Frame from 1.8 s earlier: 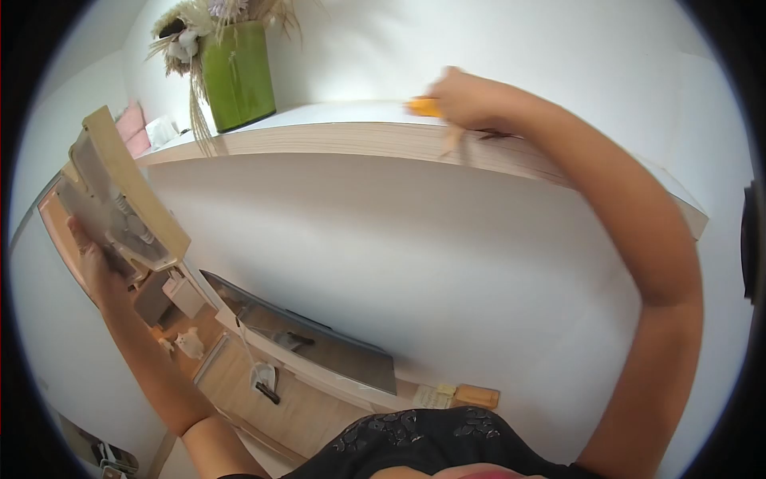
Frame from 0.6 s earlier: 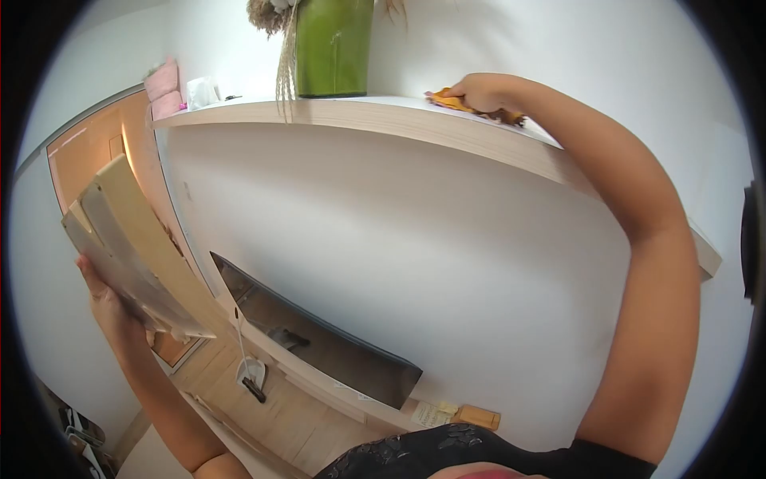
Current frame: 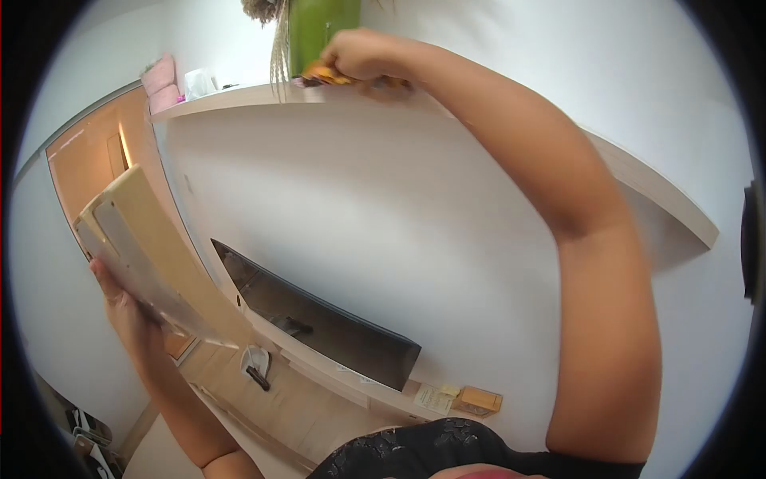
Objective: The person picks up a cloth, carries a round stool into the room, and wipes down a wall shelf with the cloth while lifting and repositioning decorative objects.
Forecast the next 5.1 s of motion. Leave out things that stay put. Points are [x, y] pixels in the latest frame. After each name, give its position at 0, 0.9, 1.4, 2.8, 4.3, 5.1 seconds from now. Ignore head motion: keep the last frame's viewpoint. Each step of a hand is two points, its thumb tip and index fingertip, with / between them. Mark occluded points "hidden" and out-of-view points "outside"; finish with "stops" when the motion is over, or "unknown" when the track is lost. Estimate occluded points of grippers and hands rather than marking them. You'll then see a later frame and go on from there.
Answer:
multicolored rag cloth: [345, 79] [338, 103] [589, 101] [705, 209] [589, 142] [336, 77]
wooden letter N coin bank: [153, 263] [203, 272] [238, 261] [345, 236] [322, 205] [269, 216]
left hand: [93, 266]/[119, 244] [126, 275]/[153, 249] [155, 254]/[185, 229] [289, 206]/[290, 195] [262, 180]/[278, 170] [220, 208]/[235, 200]
right hand: [349, 68]/[329, 75] [327, 69]/[324, 80] [598, 86]/[582, 75] [711, 204]/[702, 195] [591, 138]/[587, 140] [349, 71]/[326, 70]

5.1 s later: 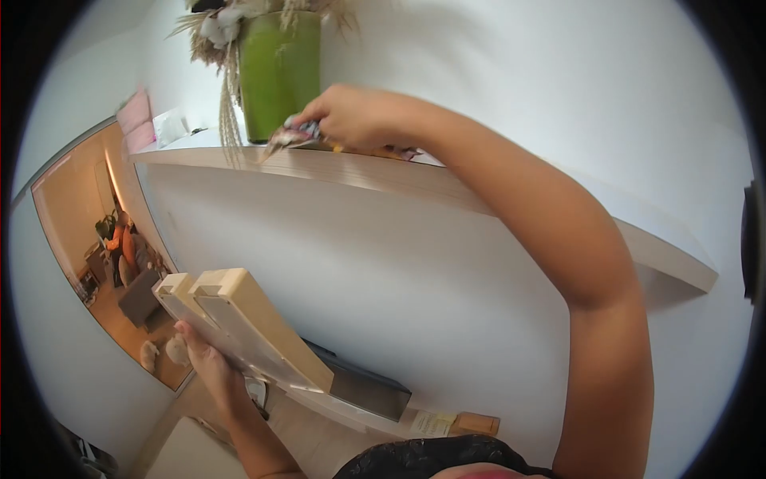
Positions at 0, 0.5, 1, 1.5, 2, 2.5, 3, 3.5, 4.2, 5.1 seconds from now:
multicolored rag cloth: [314, 138] [688, 231] [433, 140] [252, 224] [355, 317] [455, 334] [456, 343] [467, 328] [523, 155] [523, 155]
wooden letter N coin bank: [242, 329] [210, 327] [200, 319] [175, 332] [303, 129] [404, 78] [402, 83] [402, 90] [411, 84] [411, 84]
left hand: [177, 327]/[198, 305] [148, 325]/[164, 311] [147, 320]/[161, 302] [122, 333]/[138, 318] [202, 71]/[238, 90] [345, 32]/[356, 58] [348, 41]/[358, 69] [355, 57]/[345, 76] [254, 106]/[241, 109] [257, 90]/[256, 98]
right hand: [332, 128]/[299, 126] [698, 235]/[691, 228] [446, 135]/[448, 144] [267, 218]/[260, 219] [374, 320]/[360, 315] [480, 338]/[461, 329] [479, 347]/[465, 337] [500, 331]/[479, 321] [483, 108]/[492, 72] [255, 84]/[307, 75]

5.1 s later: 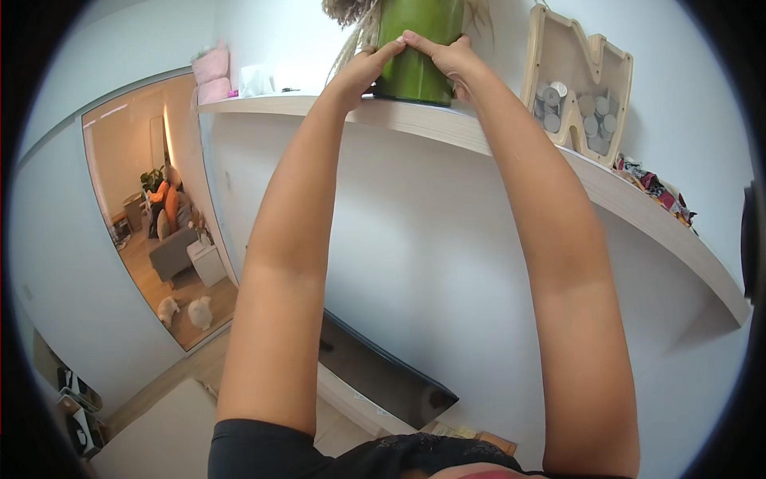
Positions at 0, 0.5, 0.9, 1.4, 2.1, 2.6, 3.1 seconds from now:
green vase with dried flowers: [418, 48] [416, 10] [644, 27] hidden hidden [743, 222] [744, 227]
left hand: [404, 43]/[383, 56] outside unknown
right hand: [402, 35]/[452, 47] outside unknown

